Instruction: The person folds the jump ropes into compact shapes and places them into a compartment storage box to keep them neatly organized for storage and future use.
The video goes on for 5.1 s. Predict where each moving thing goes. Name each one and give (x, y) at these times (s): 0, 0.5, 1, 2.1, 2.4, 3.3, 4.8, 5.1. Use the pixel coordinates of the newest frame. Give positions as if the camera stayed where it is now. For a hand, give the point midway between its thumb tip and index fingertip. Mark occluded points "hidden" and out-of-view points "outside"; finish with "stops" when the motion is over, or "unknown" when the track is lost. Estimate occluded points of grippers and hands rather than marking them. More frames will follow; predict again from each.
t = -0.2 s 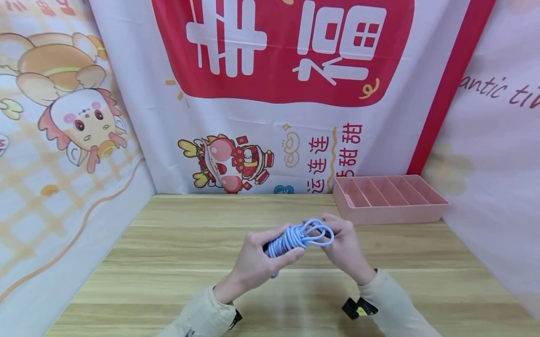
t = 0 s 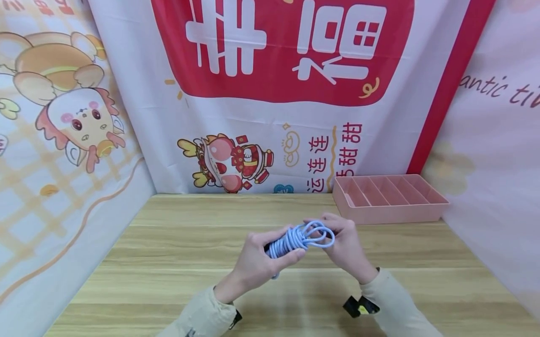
light blue coiled jump rope: (290, 241) (289, 240) (288, 242) (279, 228) (271, 225) (270, 213) (269, 209) (268, 206)
left hand: (295, 238) (294, 238) (294, 238) (285, 227) (279, 223) (272, 216) (264, 201) (263, 198)
right hand: (301, 229) (301, 232) (300, 231) (309, 219) (308, 227) (305, 252) (317, 254) (313, 249)

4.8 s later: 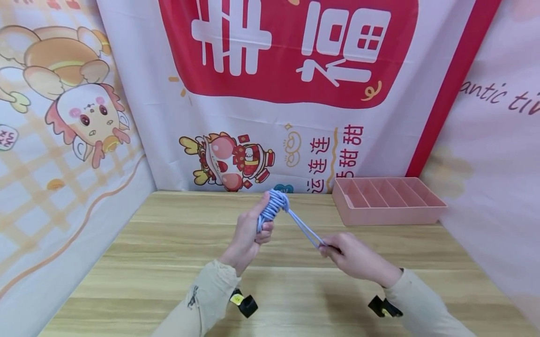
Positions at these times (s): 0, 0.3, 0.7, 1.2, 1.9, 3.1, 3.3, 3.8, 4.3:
light blue coiled jump rope: (272, 208) (271, 205) (284, 213) (293, 212) (298, 215) (307, 225) (308, 226) (315, 229) (316, 232)
left hand: (267, 200) (266, 197) (280, 205) (294, 209) (299, 213) (305, 222) (304, 223) (311, 226) (313, 228)
right hand: (319, 254) (314, 248) (322, 237) (329, 236) (326, 238) (312, 235) (311, 234) (311, 240) (314, 242)

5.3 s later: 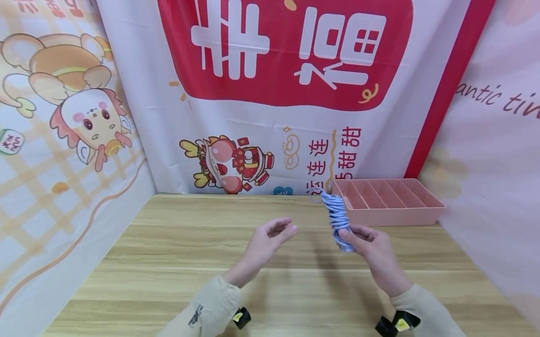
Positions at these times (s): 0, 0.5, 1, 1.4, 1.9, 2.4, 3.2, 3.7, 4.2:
light blue coiled jump rope: (339, 220) (352, 215) (359, 211) (366, 204) (367, 199) (363, 196) (353, 192) stops
left hand: (291, 223) (285, 225) (278, 225) (276, 226) (277, 225) (275, 225) (274, 226) (272, 229) (274, 231)
right hand: (337, 228) (350, 221) (358, 218) (364, 211) (365, 203) (361, 198) (353, 186) (348, 188) (348, 196)

